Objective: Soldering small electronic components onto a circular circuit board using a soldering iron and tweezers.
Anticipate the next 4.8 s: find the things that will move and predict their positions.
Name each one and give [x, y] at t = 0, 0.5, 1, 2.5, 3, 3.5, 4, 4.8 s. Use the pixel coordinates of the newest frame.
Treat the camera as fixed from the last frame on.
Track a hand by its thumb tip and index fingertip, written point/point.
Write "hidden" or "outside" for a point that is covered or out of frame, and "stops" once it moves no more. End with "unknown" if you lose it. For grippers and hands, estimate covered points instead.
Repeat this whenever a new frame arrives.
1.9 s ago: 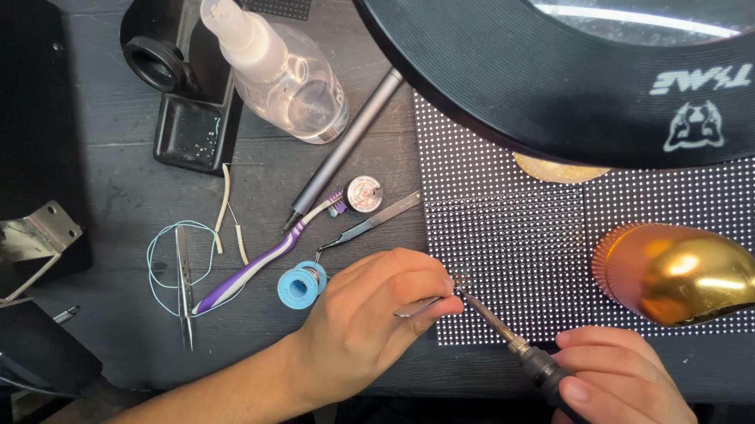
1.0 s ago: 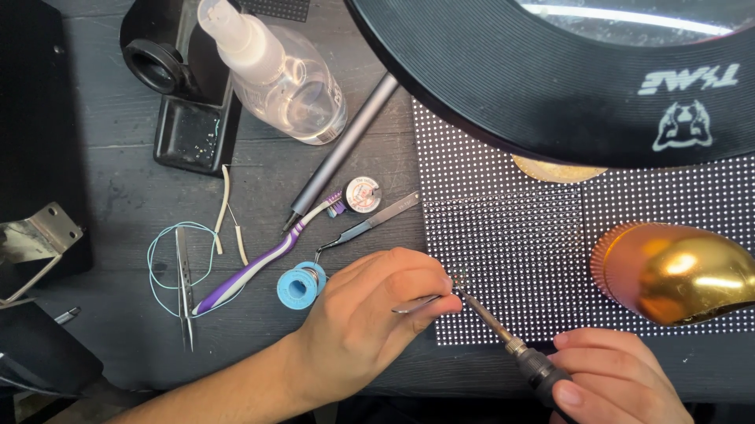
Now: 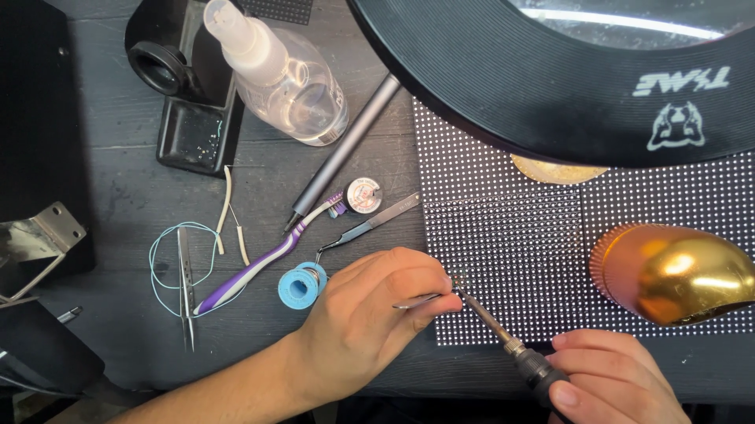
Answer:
soldering iron with black handle: [533, 364] [542, 372] [566, 386] [614, 418] outside outside outside outside
silver curved tweezers with holes: [421, 300] [420, 301] [423, 301] [340, 355] [331, 360] stops
small round spool with white and red label: [363, 196] [363, 196] [363, 196] [363, 196] [371, 224] [406, 265] [486, 324] [540, 399]
left hand: [452, 302]/[444, 289] [452, 302]/[444, 289] [457, 304]/[448, 291] [310, 391]/[314, 398] [343, 273]/[374, 253] [413, 314]/[416, 300] [498, 375]/[510, 381] outside
right hand: [552, 399]/[559, 380] [572, 400]/[564, 390] [600, 420]/[598, 413] outside outside outside outside outside

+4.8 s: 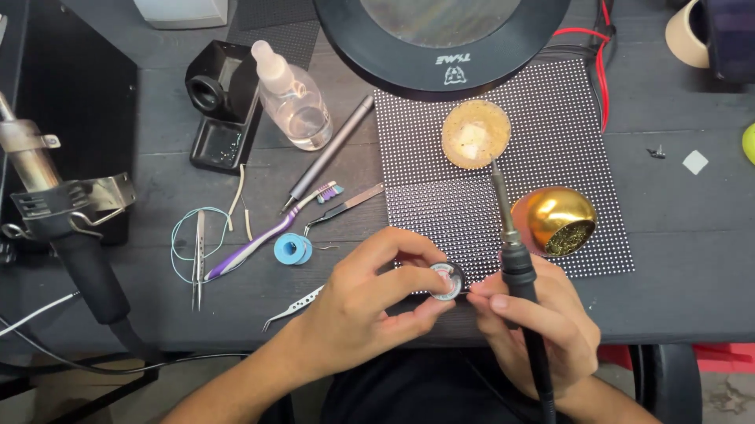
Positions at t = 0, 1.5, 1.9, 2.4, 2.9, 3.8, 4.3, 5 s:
soldering iron with black handle: [518, 266] [511, 327] [496, 323] [507, 314] [501, 305] stops
small round spool with white and red label: [444, 280] [428, 274] stops
blue solder wire spool: [293, 249] hidden [291, 250] [376, 292] [371, 330] [378, 337] stops
left hand: [445, 295]/[446, 285] [327, 281]/[326, 258] [288, 271]/[292, 228] [379, 292]/[370, 262] [398, 285]/[401, 283] stops
right hand: [477, 300]/[498, 303] [564, 350]/[539, 332] [549, 335]/[522, 320] [561, 325]/[534, 312] [554, 317]/[528, 302] stops

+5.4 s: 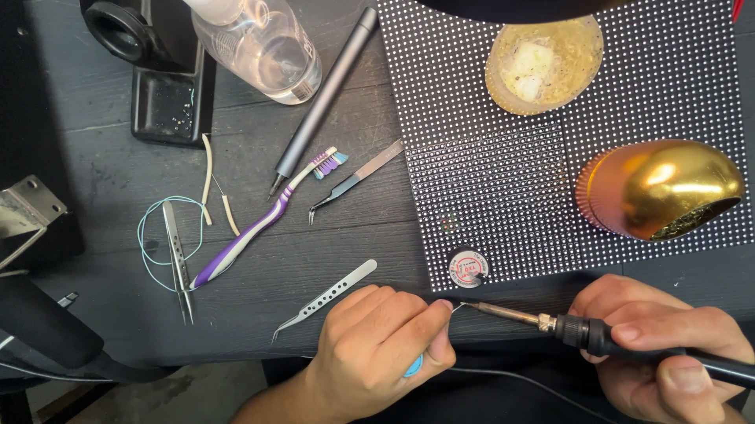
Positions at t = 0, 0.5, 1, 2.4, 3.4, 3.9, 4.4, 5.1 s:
soldering iron with black handle: [583, 333] [584, 333] [584, 333] [598, 340] [592, 334] stops
silver curved tweezers with holes: [324, 297] [324, 297] [324, 297] [327, 300] [407, 313] stops
blue solder wire spool: [413, 365] [413, 365] [407, 366] [347, 246] stops
left hand: [435, 310]/[444, 310] [433, 311]/[446, 311] [432, 316]/[439, 316] [319, 326]/[310, 287] [457, 316]/[425, 308] [454, 309]/[423, 303] [455, 310]/[423, 306] [453, 308]/[421, 310]
right hand: [682, 354]/[633, 338] [682, 354]/[629, 335] [685, 355]/[631, 336] [695, 365]/[638, 338] [686, 359]/[633, 336] stops

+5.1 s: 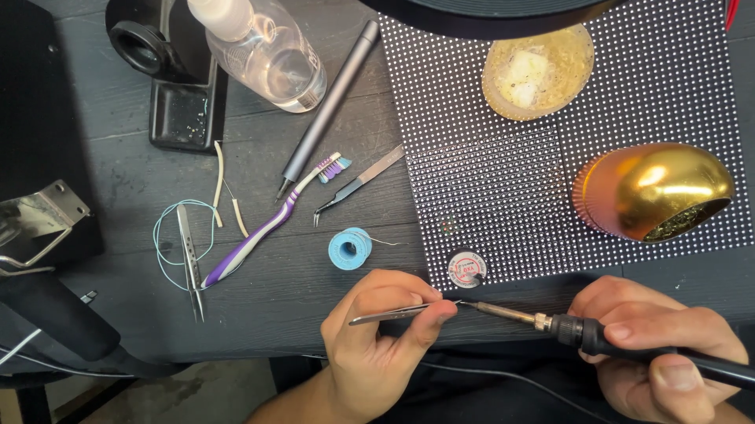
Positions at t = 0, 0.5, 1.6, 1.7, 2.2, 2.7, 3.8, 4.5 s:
soldering iron with black handle: [578, 332] [579, 332] outside outside outside outside [622, 347] [596, 329]
silver curved tweezers with holes: [401, 312] [400, 312] [723, 381] outside [746, 351] [564, 395] [331, 375] [317, 393]
blue solder wire spool: [350, 249] [350, 249] [350, 249] [350, 249] [350, 249] [350, 249] [384, 332] [385, 367]
gold egg-shaped tip cleaner: [654, 192] [654, 192] [657, 190] [654, 187] [659, 185] [637, 195] stops
left hand: [447, 306]/[416, 308] [449, 305]/[414, 307] outside outside outside [577, 354]/[650, 330] [398, 345]/[353, 355] [384, 360]/[339, 392]
right hand: [670, 357]/[617, 337] [671, 354]/[620, 336] outside outside outside outside/[741, 368] [720, 390]/[667, 347] [693, 352]/[630, 326]

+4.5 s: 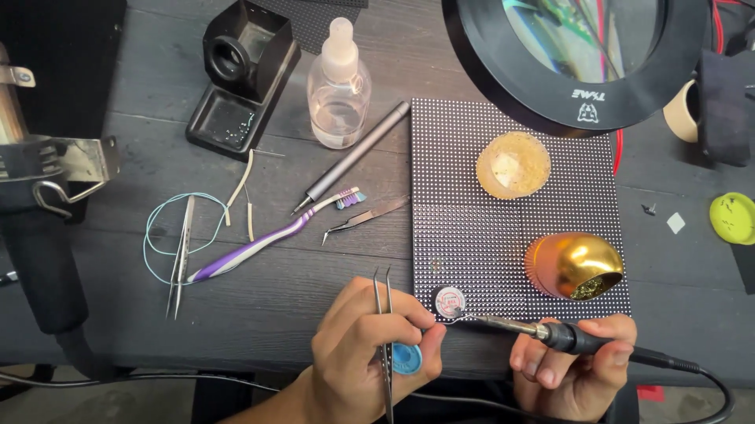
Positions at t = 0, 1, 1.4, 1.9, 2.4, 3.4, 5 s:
soldering iron with black handle: [566, 338] [567, 339] [593, 363] [606, 364] [594, 353] [570, 351] [697, 324]
silver curved tweezers with holes: [385, 344] [378, 346] [356, 269] [479, 303] [460, 270] [450, 219] [441, 230]
small round spool with white and red label: [449, 302] [449, 302] [449, 302] [453, 285] [457, 235] stops
blue solder wire spool: [405, 357] [396, 350] [349, 260] [323, 239] stops
left hand: [443, 322]/[413, 338] [434, 318]/[405, 328] [383, 252]/[375, 247] [513, 298]/[506, 282] [510, 249]/[489, 208] [483, 232]/[475, 231] [470, 241]/[462, 235]
right hand: [628, 353]/[590, 333] [629, 352]/[592, 334] outside/[620, 373] [651, 393]/[613, 384] [643, 373]/[596, 372] [612, 361]/[562, 384] outside/[714, 335]

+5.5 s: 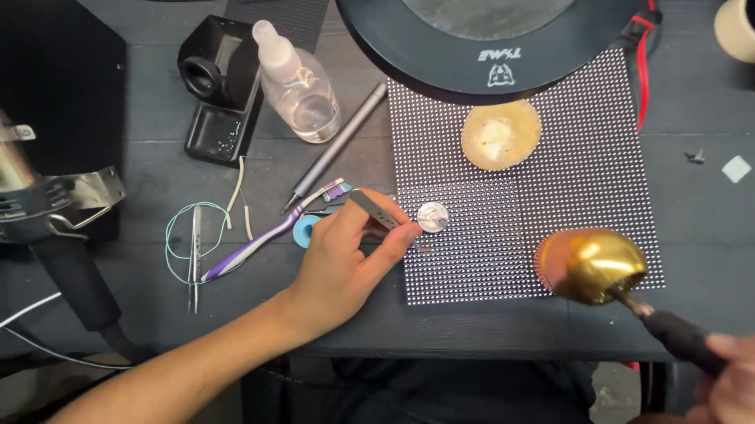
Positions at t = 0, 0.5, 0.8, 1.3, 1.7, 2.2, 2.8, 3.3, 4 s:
soldering iron with black handle: [666, 309] [663, 315] [716, 385] [544, 301] [547, 345] [522, 326] [507, 325] [503, 324] [498, 320]
left hand: [412, 228]/[408, 228] [408, 227]/[403, 223] [406, 228]/[402, 227] [412, 224]/[405, 217] [416, 217]/[404, 208] [417, 216]/[406, 204] [413, 212]/[404, 203] [412, 211]/[402, 203] [409, 213]/[397, 202]

